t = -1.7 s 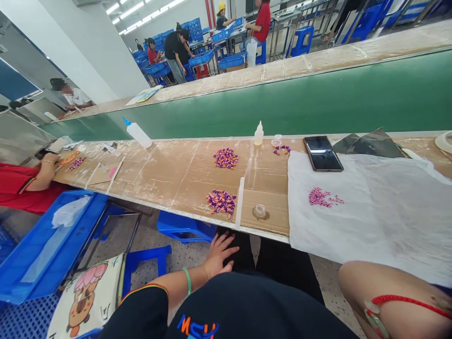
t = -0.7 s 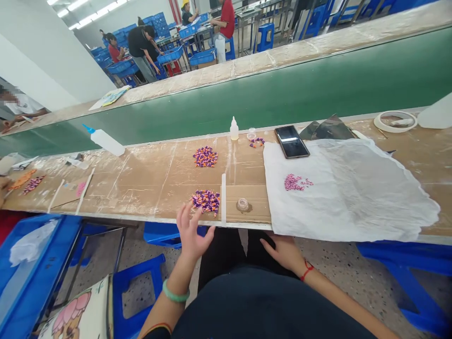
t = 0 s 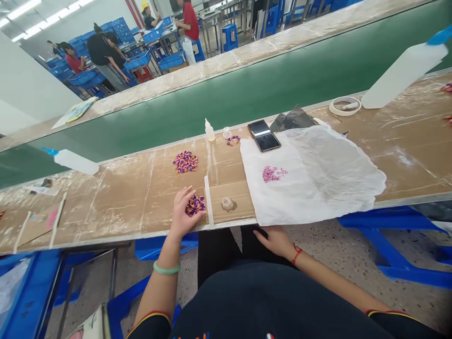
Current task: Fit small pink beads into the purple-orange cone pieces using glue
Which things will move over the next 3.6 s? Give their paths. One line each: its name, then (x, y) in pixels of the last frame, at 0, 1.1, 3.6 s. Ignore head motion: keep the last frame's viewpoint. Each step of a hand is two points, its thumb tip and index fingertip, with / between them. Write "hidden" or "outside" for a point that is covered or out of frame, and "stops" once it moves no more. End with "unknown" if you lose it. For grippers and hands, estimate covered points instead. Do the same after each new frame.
pile of purple-orange cone pieces: (195, 204) (193, 205) (188, 129)
left hand: (204, 209)/(196, 191) (204, 204)/(205, 198) (171, 249)/(174, 249)
right hand: (255, 231)/(251, 228) (253, 231)/(250, 227) (247, 229)/(246, 215)

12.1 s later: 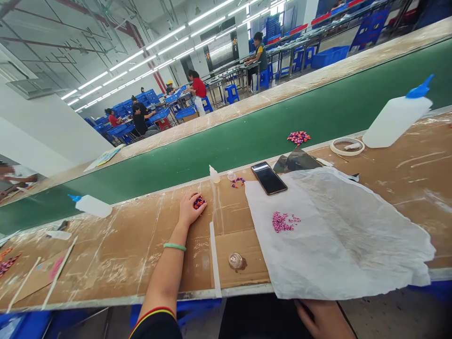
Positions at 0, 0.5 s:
right hand: (296, 302)/(287, 291) (320, 297)/(315, 288)

